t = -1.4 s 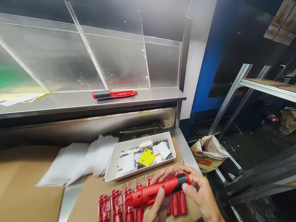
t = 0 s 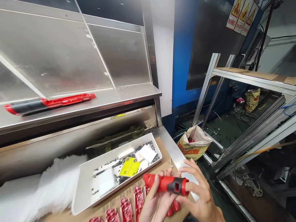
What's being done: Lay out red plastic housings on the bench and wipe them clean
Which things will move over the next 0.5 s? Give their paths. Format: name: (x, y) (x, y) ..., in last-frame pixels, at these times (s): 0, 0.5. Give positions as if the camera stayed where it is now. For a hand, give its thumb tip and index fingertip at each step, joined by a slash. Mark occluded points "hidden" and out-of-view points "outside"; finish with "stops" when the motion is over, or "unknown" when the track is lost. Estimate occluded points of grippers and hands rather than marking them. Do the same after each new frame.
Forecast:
red plastic housing with black grip: (166, 184) (165, 164)
left hand: (161, 177)/(162, 173) (175, 168)/(171, 156)
right hand: (178, 197)/(178, 190) (204, 175)/(198, 168)

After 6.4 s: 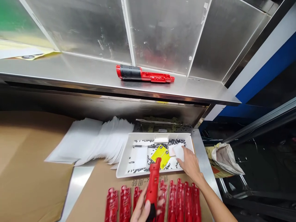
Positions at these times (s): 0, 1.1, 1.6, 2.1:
red plastic housing with black grip: hidden (191, 196) (199, 218) outside
white cleaning sponge: (179, 152) (209, 180) (218, 193) (223, 203)
right hand: (181, 159)/(183, 148) (210, 216)/(201, 189) (217, 211)/(208, 192) outside/(209, 207)

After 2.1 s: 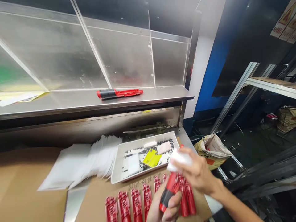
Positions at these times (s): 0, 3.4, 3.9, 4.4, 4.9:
red plastic housing with black grip: (172, 184) (187, 179) (184, 178) (183, 182) (184, 177)
white cleaning sponge: (179, 160) (202, 171) (201, 176) (199, 174) (197, 168)
left hand: (169, 184)/(171, 211) (192, 172)/(192, 172) (188, 175)/(188, 174) (186, 178)/(186, 176) (184, 172)/(187, 176)
right hand: (180, 172)/(170, 165) (203, 178)/(200, 166) (201, 180)/(195, 171) (199, 177)/(193, 169) (196, 175)/(193, 166)

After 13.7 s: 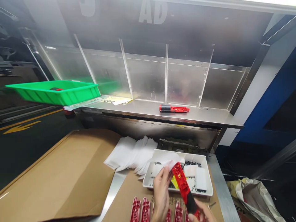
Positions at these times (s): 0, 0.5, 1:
red plastic housing with black grip: hidden (185, 189) (182, 199)
white foam pouch: (166, 167) (177, 170) (175, 188)
left hand: (169, 165)/(172, 164) (182, 199)/(181, 182) (183, 189)/(185, 184)

